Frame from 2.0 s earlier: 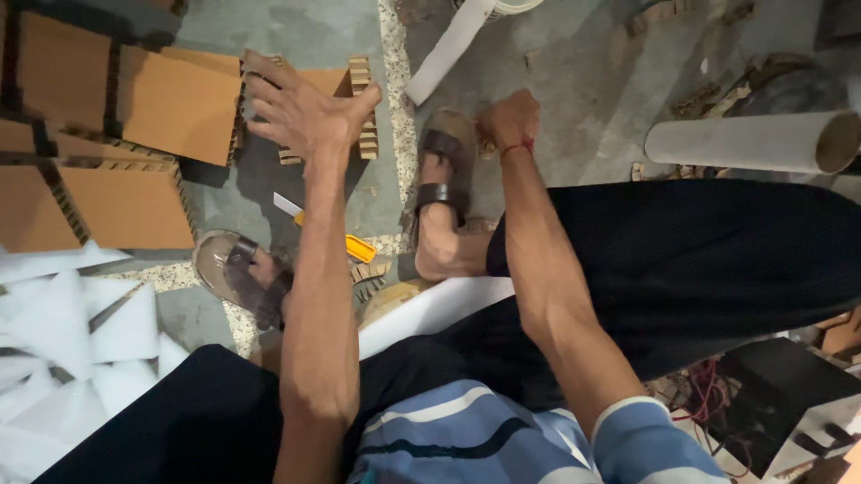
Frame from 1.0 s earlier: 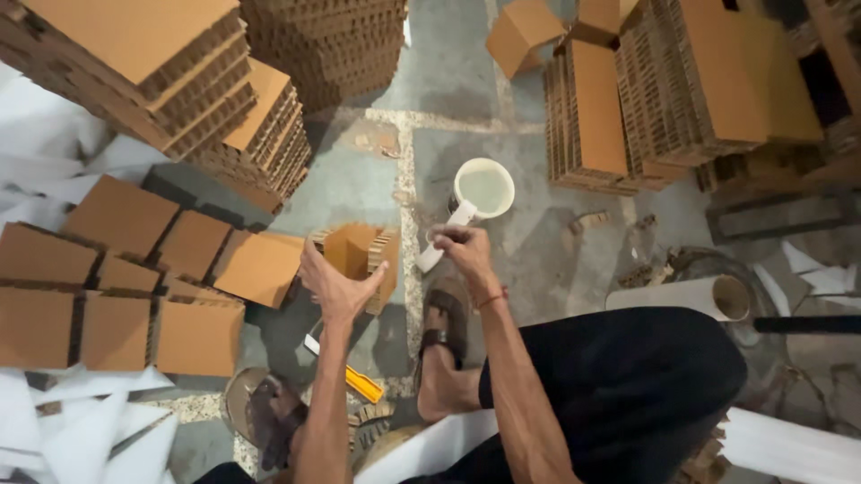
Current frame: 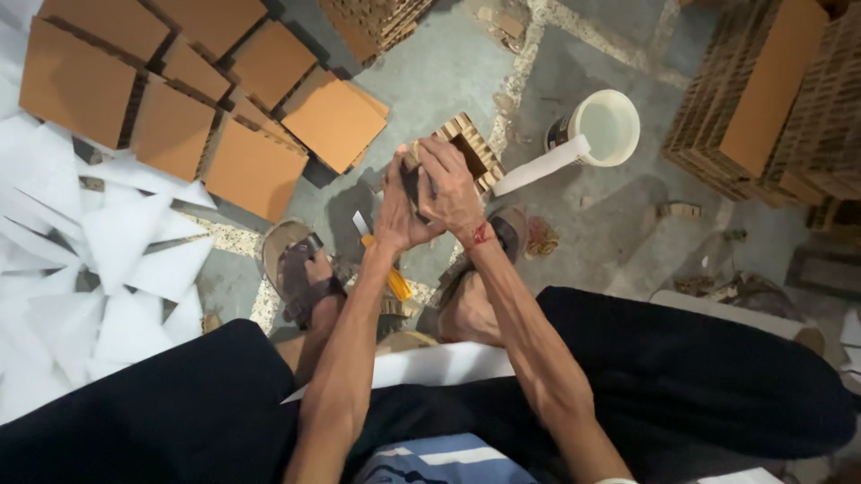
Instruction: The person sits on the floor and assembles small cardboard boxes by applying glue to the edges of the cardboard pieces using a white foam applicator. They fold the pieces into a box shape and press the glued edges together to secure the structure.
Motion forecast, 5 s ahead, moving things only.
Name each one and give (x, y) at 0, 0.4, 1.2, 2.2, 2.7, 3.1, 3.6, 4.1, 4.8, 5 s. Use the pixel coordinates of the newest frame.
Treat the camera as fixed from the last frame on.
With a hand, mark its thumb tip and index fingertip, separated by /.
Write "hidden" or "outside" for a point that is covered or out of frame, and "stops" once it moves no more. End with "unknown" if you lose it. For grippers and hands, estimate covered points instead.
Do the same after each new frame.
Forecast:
U-shaped folded honeycomb cardboard piece: (455, 161) (459, 156) (459, 156) (459, 156) (459, 156) (459, 153) (468, 150) (479, 151) stops
thin rubber band: hidden hidden (414, 145) (441, 151) (443, 162) (439, 178) hidden hidden (475, 166) (470, 177)
left hand: (450, 217)/(415, 152) (406, 165)/(396, 145) (399, 154)/(399, 148) (410, 159)/(405, 133) (390, 176)/(384, 126) (414, 178)/(411, 144) (429, 141)/(393, 96) (470, 151)/(434, 82) (476, 197)/(460, 117) (483, 193)/(457, 116)
right hand: (427, 171)/(420, 147) (432, 168)/(422, 143) (425, 162)/(424, 141) (485, 147)/(487, 150) (489, 173)/(501, 97) (474, 170)/(488, 112) (472, 164)/(490, 135) (485, 143)/(493, 136) (476, 167)/(491, 140) (493, 183)/(498, 141)

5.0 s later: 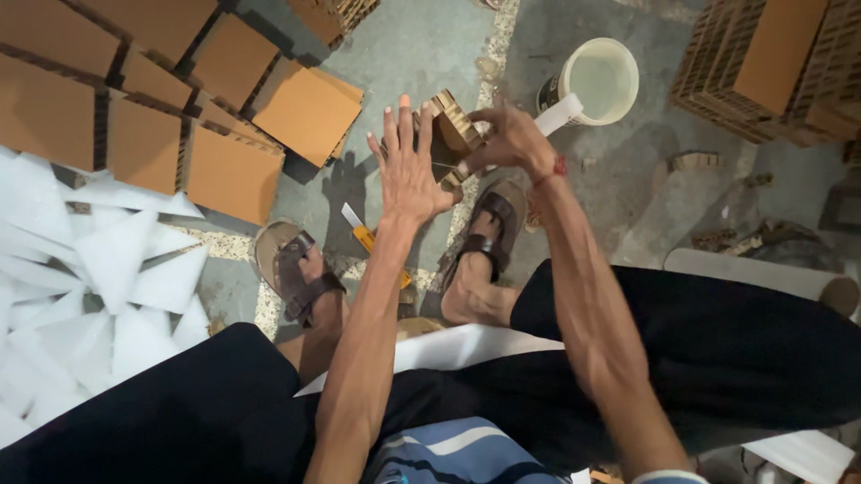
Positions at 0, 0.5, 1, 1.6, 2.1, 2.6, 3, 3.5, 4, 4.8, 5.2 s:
U-shaped folded honeycomb cardboard piece: (448, 137) (454, 143) (456, 144) (451, 153) (443, 150) (444, 149) (444, 144) (444, 149) (442, 146) (437, 140) (433, 145)
thin rubber band: (445, 164) hidden hidden (415, 198) (401, 180) (412, 182) (412, 179) (421, 187) (430, 195) hidden hidden
left hand: (463, 178)/(422, 101) (463, 192)/(425, 106) (461, 198)/(435, 177) (428, 222)/(415, 218) (407, 226)/(414, 184) (400, 172)/(362, 142) (401, 164)/(383, 137) (399, 139)/(378, 118) (429, 139)/(412, 112) (433, 177)/(384, 124) (411, 164)/(390, 129)
right hand: (473, 166)/(476, 119) (467, 183)/(480, 142) (469, 165)/(481, 143) (469, 160)/(479, 142) (466, 160)/(476, 142) (469, 161)/(480, 143) (468, 161)/(477, 145) (448, 163)/(468, 141) (453, 170)/(465, 146) (436, 162)/(500, 113) (433, 140)/(425, 104)

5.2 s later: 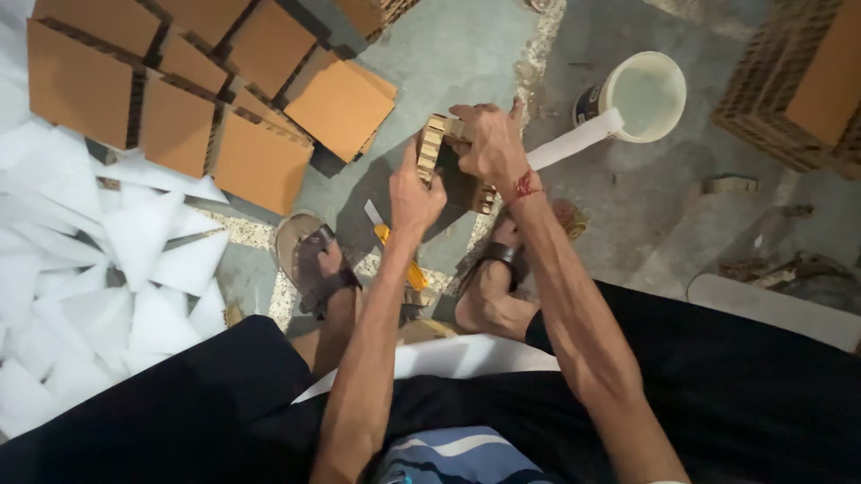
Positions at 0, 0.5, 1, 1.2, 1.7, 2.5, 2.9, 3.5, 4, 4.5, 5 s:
left hand: (434, 170)/(416, 134) (431, 167)/(415, 132) (431, 170)/(412, 134) (432, 170)/(412, 134) (431, 168)/(414, 134) (435, 172)/(419, 141) (434, 171)/(422, 144) (432, 171)/(422, 150) (426, 176)/(429, 133) (407, 182)/(390, 123) (426, 147)/(408, 136)
right hand: (459, 148)/(454, 112) (458, 139)/(445, 117) (460, 139)/(446, 116) (460, 139)/(445, 115) (458, 139)/(443, 116) (456, 147)/(440, 121) (457, 142)/(444, 128) (454, 144)/(438, 126) (483, 125)/(495, 88) (454, 146)/(477, 122) (440, 130)/(467, 110)

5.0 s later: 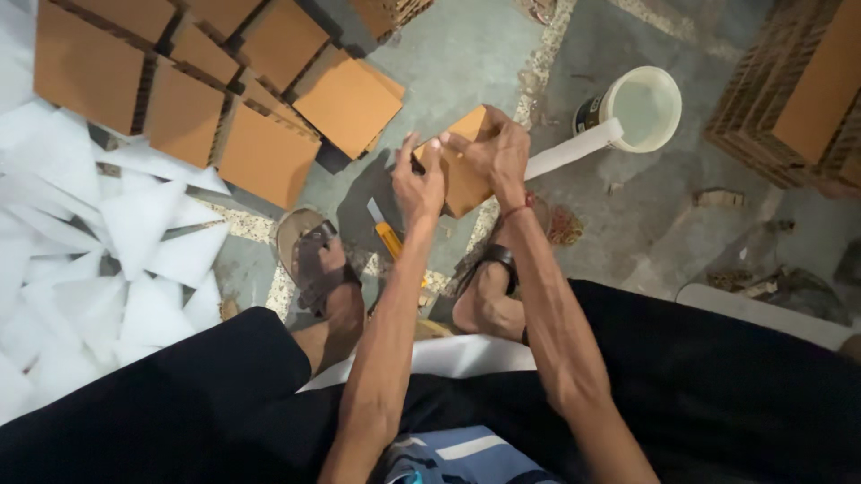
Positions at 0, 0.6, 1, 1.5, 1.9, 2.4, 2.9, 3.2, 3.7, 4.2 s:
U-shaped folded honeycomb cardboard piece: (461, 161) (459, 166) (465, 159) (465, 163) (462, 160) (469, 153) (474, 160) (482, 168) (623, 1) hidden
thin rubber band: hidden hidden hidden (453, 175) (450, 172) (458, 161) (478, 151) hidden hidden hidden
left hand: (437, 148)/(419, 137) (419, 151)/(411, 136) (449, 180)/(391, 163) (462, 205)/(401, 197) (456, 206)/(402, 198) (463, 212)/(448, 196) (463, 162)/(458, 178) (487, 152)/(492, 175) (529, 184)/(532, 197) (515, 153)/(511, 163)
right hand: (453, 132)/(479, 114) (478, 112)/(485, 111) (498, 171)/(518, 143) (495, 190)/(509, 173) (521, 177)/(512, 180) (494, 201)/(515, 167) (516, 191)/(529, 147) (523, 167)/(527, 156) (674, 24)/(670, 38) outside

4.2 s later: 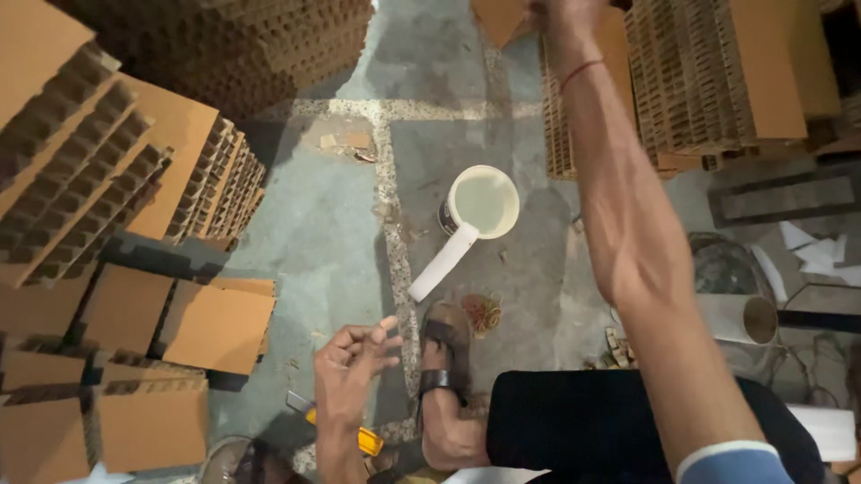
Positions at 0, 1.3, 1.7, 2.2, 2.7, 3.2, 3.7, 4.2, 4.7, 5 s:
three-panel honeycomb cardboard strip: hidden outside (9, 361) (265, 338) (336, 322) (342, 309) (331, 299) (329, 293) (330, 298) (329, 300)
white foam glue applicator: (443, 262) (443, 262) (443, 262) (443, 262) (463, 242) (507, 174) (554, 171) (512, 212) (428, 267) (413, 287)
left hand: (379, 332)/(384, 334) (299, 351)/(317, 345) (215, 412)/(234, 359) (273, 383)/(282, 362) (329, 356)/(315, 342) (356, 370)/(334, 349) (341, 361)/(326, 339) (350, 369)/(332, 335) (347, 382)/(344, 348) (350, 381)/(347, 350)
right hand: outside outside (230, 462)/(232, 381) (446, 298)/(441, 269) (453, 262)/(471, 230) (487, 188)/(500, 179) (545, 170)/(545, 175) (511, 203)/(501, 209) (423, 294)/(420, 267) (399, 315)/(401, 286)

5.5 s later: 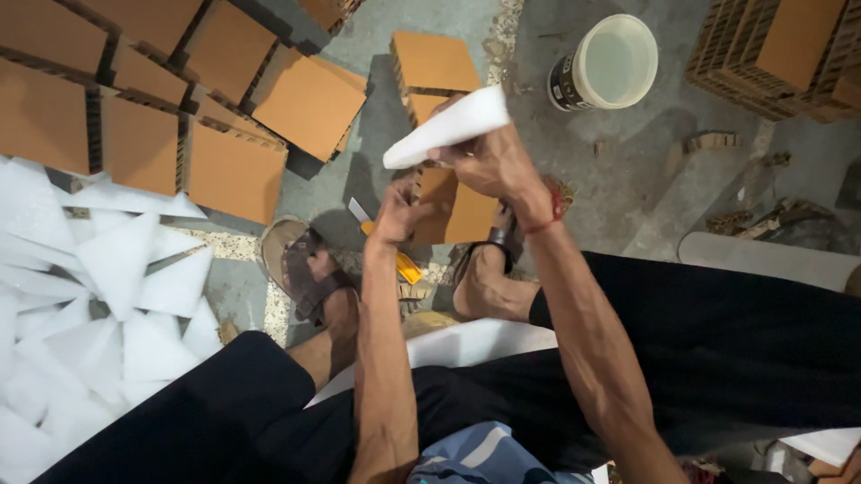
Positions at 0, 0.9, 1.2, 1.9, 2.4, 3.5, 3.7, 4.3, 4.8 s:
three-panel honeycomb cardboard strip: (437, 113) (450, 122) (438, 105) (441, 121) (445, 115) (444, 115) (446, 118) (450, 118) (419, 160)
white foam glue applicator: (447, 128) (510, 138) (551, 131) (516, 126) (493, 118) (517, 134) (506, 147) (510, 139) (600, 104)
left hand: (443, 208)/(444, 186) (443, 207)/(443, 178) (432, 197)/(434, 173) (438, 213)/(441, 180) (443, 215)/(447, 183) (439, 207)/(440, 177) (441, 208)/(442, 182) (444, 208)/(446, 178) (414, 223)/(398, 198)
right hand: (436, 151)/(438, 121) (510, 155)/(508, 143) (543, 150)/(541, 136) (500, 151)/(501, 120) (472, 143)/(468, 116) (507, 161)/(504, 133) (483, 159)/(486, 142) (504, 158)/(507, 131) (572, 120)/(581, 106)

